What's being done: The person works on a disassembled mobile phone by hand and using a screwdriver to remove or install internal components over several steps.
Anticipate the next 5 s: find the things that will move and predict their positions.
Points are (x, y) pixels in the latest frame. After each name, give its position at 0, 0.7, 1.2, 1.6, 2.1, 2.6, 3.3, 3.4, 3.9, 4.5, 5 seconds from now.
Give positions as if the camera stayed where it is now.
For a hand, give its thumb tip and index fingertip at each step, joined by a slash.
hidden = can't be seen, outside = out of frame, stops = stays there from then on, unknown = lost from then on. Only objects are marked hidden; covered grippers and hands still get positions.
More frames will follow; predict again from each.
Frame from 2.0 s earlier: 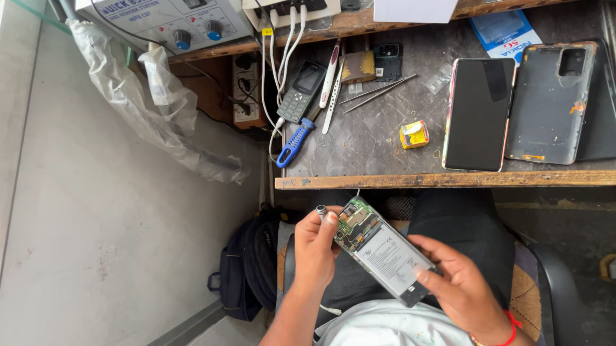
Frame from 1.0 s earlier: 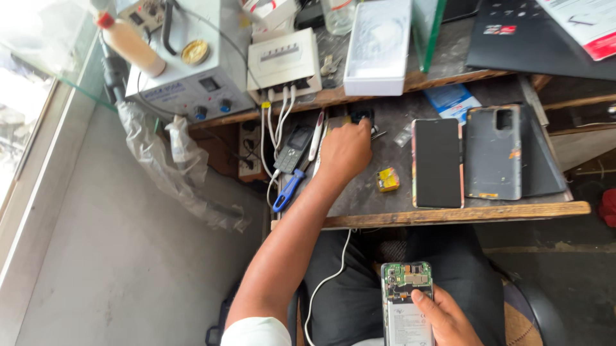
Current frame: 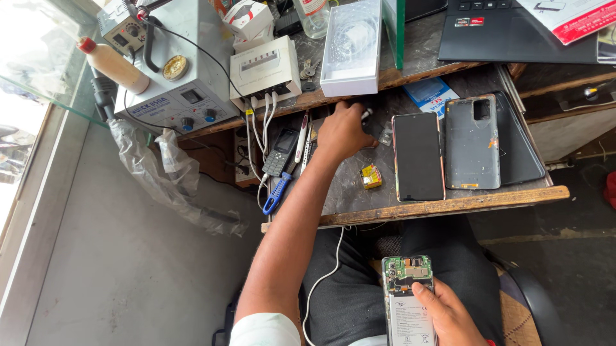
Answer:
opened smartphone with exposed battery: (410, 306) (402, 304) (386, 310) (385, 313) (383, 316) (382, 318) (384, 317) (386, 316) (379, 311) (379, 316) (387, 313)
silver precision screwdriver: (366, 114) (325, 210) (343, 272) (341, 278) (339, 280) (341, 285) (344, 285) (345, 286) (337, 282) (344, 291) (329, 273)
black motherboard cover with camera lens window: (371, 120) (367, 229) (390, 281) (388, 282) (388, 289) (387, 297) (391, 294) (393, 293) (388, 287) (385, 294) (396, 287)
left hand: (375, 146)/(360, 112) (347, 218)/(351, 206) (365, 276)/(361, 262) (363, 279)/(365, 261) (361, 280)/(364, 269) (366, 291)/(363, 282) (366, 298)/(363, 276) (365, 297)/(363, 275) (360, 298)/(356, 258) (366, 300)/(363, 272) (342, 279)/(339, 253)
right hand: (416, 284)/(401, 280) (416, 285)/(398, 271) (408, 287)/(389, 292) (410, 289)/(392, 289) (407, 290)/(396, 307) (405, 284)/(393, 311) (396, 296)/(392, 300) (395, 303)/(390, 300) (398, 294)/(385, 289) (400, 285)/(386, 300) (397, 292)/(390, 288)

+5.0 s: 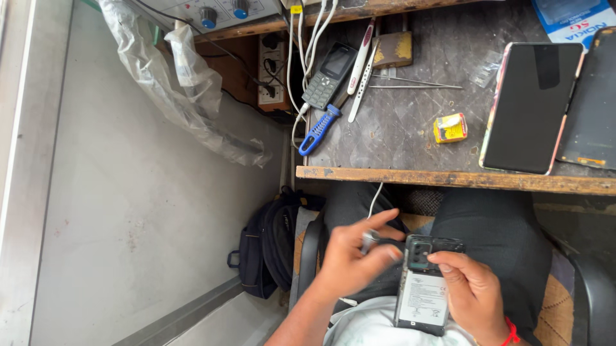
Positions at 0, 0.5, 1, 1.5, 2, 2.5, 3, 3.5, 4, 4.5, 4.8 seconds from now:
opened smartphone with exposed battery: (427, 284) (437, 284) (423, 286) (421, 272) (424, 279) (431, 296) (433, 298) (434, 296) (435, 289) stops
silver precision screwdriver: (377, 240) (302, 182) (350, 162) (344, 165) (371, 245) (374, 269) (383, 285) (383, 282) (387, 279) (396, 279) (397, 276)
black motherboard cover with camera lens window: (434, 255) (439, 259) (419, 272) (420, 256) (421, 251) (429, 266) (434, 265) (435, 263) (438, 255) stops
left hand: (394, 251)/(392, 218) (300, 183)/(300, 181) (353, 171)/(339, 144) (351, 172)/(329, 153) (375, 252)/(356, 229) (379, 278)/(359, 254) (394, 288)/(369, 274) (395, 291)/(367, 273) (397, 284)/(376, 290) (406, 292)/(397, 282) (409, 296)/(403, 280)
right hand: (443, 264)/(434, 259) (452, 269)/(438, 263) (426, 295)/(417, 276) (427, 271)/(415, 265) (411, 282)/(414, 264) (417, 294)/(419, 282) (420, 292)/(421, 284) (418, 296)/(421, 279) (426, 274)/(424, 249) (427, 275)/(425, 250) (431, 269)/(423, 251)

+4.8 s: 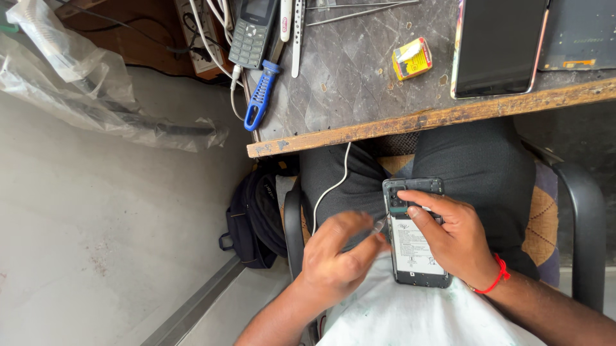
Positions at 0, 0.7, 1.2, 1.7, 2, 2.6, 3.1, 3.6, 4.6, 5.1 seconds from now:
opened smartphone with exposed battery: (418, 233) (419, 233) (418, 233) (418, 233) (418, 232) (419, 232) (420, 230) (430, 227) (421, 222) (420, 223)
silver precision screwdriver: (372, 235) (375, 239) (372, 237) (373, 237) (373, 233) (368, 237) (366, 232) (294, 189) (249, 142) (301, 175)
black motherboard cover with camera lens window: (414, 197) (417, 196) (416, 197) (416, 196) (416, 195) (417, 194) (419, 193) (431, 196) (417, 213) (417, 194)
left hand: (389, 251)/(377, 239) (393, 254)/(400, 249) (389, 252)/(393, 245) (388, 254)/(392, 247) (384, 249)/(388, 240) (381, 246)/(395, 237) (382, 244)/(388, 232) (302, 194)/(260, 173) (257, 145)/(224, 117) (300, 176)/(265, 145)
right hand: (411, 213)/(401, 196) (412, 213)/(402, 198) (412, 213)/(402, 197) (414, 213)/(402, 197) (413, 213)/(401, 197) (415, 210)/(404, 192) (415, 210)/(408, 191) (432, 214)/(427, 197) (427, 229)/(416, 217) (413, 224)/(413, 207)

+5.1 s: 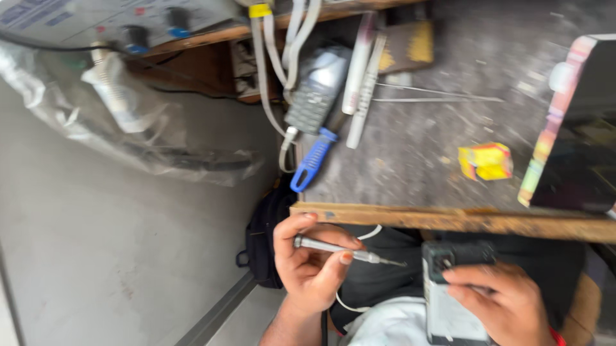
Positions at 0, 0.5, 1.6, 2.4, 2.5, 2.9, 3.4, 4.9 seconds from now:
opened smartphone with exposed battery: (460, 294) (473, 329) (487, 332) (485, 331) (487, 329) (487, 329) (490, 329) hidden
silver precision screwdriver: (346, 252) (406, 298) outside (424, 322) (414, 330) (429, 344) (447, 341) hidden
black motherboard cover with camera lens window: (459, 260) (472, 290) (490, 295) (485, 294) (488, 291) (490, 290) (493, 288) hidden
left hand: (344, 250)/(312, 215) (406, 295)/(381, 260) outside (431, 324)/(400, 300) (419, 331)/(384, 312) (447, 333)/outside (465, 341)/outside outside
right hand: (451, 292)/(453, 275) (458, 329)/(457, 309) (468, 319)/(471, 309) (469, 320)/(470, 310) (471, 316)/(471, 307) stops

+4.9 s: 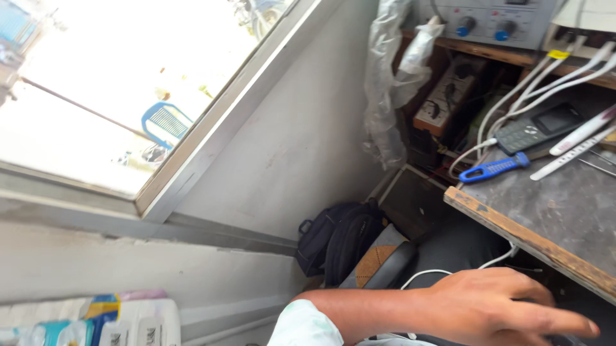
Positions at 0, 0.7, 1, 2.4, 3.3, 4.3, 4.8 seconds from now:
silver precision screwdriver: hidden outside outside (510, 337) outside hidden hidden
left hand: outside/(568, 336) (546, 335)/(591, 329) (546, 338)/(599, 334) outside/(503, 302) outside outside outside

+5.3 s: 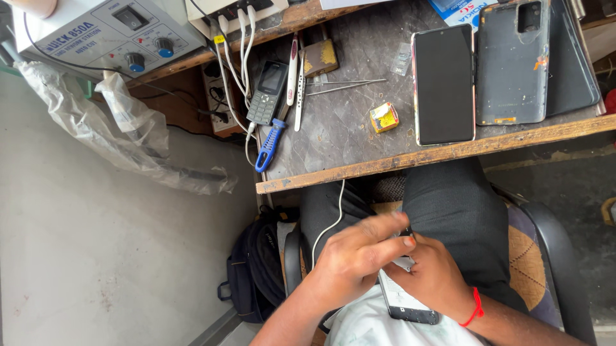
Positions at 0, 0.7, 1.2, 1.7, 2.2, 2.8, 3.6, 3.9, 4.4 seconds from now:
opened smartphone with exposed battery: (403, 273) (401, 271) (400, 271) (409, 272) (472, 245) (420, 237) (414, 264) (415, 269) (411, 271)
silver precision screwdriver: hidden hidden hidden (263, 194) (251, 180) (289, 178) (353, 242) (354, 253) (372, 268)
black motherboard cover with camera lens window: (392, 231) (393, 229) (392, 231) (400, 245) (469, 241) (418, 223) (409, 231) (411, 236) (404, 237)
left hand: (395, 254)/(412, 237) (394, 249)/(411, 228) (393, 260)/(396, 242) (271, 192)/(227, 175) (246, 178)/(215, 167) (303, 178)/(286, 164) (357, 243)/(335, 224) (363, 256)/(338, 236) (386, 271)/(364, 265)
right hand: (385, 264)/(390, 250) (385, 264)/(386, 246) (385, 264)/(387, 250) (410, 264)/(406, 258) (455, 223)/(453, 214) (437, 236)/(433, 241) (402, 262)/(402, 250) (404, 266)/(405, 258) (401, 264)/(421, 199)

